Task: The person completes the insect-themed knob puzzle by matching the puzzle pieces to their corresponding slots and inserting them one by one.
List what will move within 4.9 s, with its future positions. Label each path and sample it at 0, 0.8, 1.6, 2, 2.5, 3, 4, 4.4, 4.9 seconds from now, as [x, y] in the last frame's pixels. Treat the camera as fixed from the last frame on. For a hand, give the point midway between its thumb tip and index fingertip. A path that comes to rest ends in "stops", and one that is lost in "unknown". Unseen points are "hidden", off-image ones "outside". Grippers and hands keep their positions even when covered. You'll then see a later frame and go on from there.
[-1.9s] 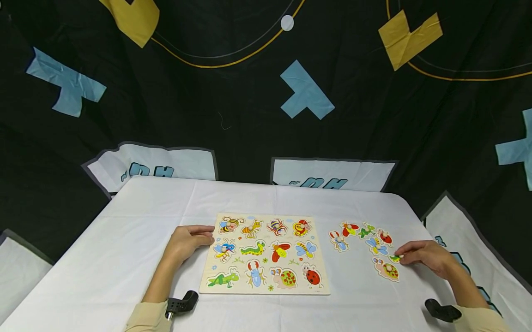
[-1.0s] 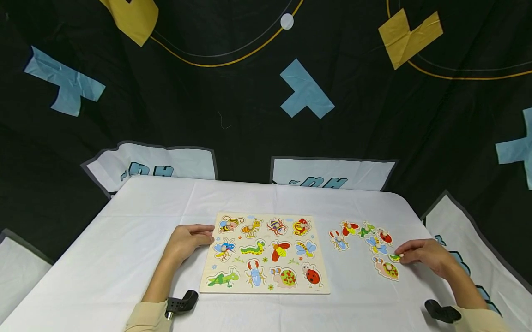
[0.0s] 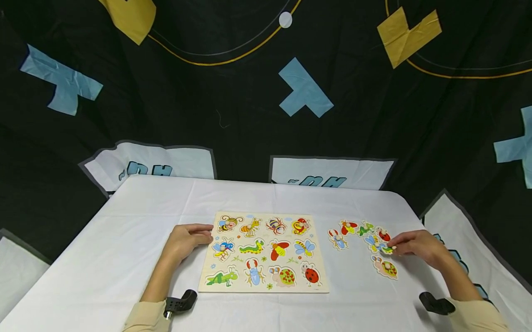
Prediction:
green caterpillar puzzle piece: [388, 250] [370, 239] [346, 230] [336, 228] [324, 227] [311, 229] [288, 233] [280, 236] [269, 240]
right hand: [384, 246] [364, 236] [341, 227] [330, 227] [319, 226] [308, 226] [286, 230] [276, 233] [266, 238]

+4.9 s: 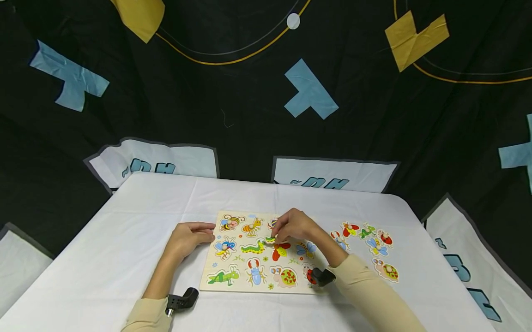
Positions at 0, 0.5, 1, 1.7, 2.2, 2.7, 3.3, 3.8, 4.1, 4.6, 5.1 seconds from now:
green caterpillar puzzle piece: [271, 240] [263, 243] [256, 247] [250, 250] stops
right hand: [268, 238] [260, 242] [252, 243] [248, 247] stops

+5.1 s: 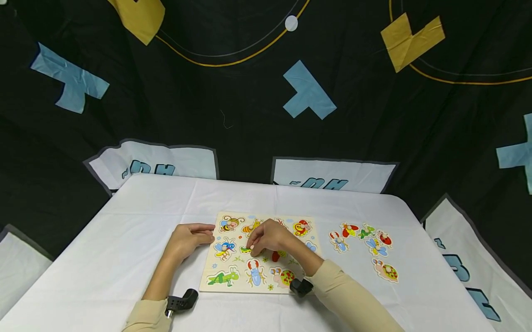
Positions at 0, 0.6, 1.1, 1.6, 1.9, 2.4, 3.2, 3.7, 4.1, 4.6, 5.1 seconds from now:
right hand: [244, 250] [244, 250] [245, 249] [246, 247] [249, 245] [262, 236] [282, 227] [291, 224] [298, 224] [308, 222] [318, 219]

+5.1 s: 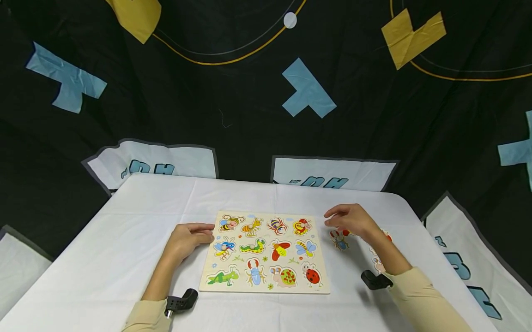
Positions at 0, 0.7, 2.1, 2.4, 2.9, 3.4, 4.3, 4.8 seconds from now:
right hand: [318, 218] [327, 214] [335, 215] [335, 215] [337, 218] [339, 221] stops

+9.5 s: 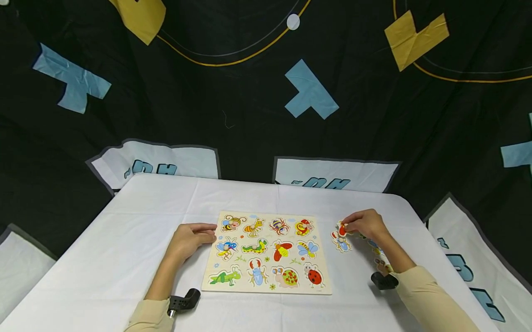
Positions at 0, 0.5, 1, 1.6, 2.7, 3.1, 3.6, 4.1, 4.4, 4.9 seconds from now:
red-winged firefly puzzle piece: [345, 229] [338, 229] [331, 229] [324, 230] [308, 232] [302, 234] [296, 238] [288, 242] [287, 244] [283, 247]
right hand: [337, 225] [330, 224] [324, 224] [316, 225] [301, 227] [295, 229] [290, 232] [283, 235] [280, 238] [276, 241]

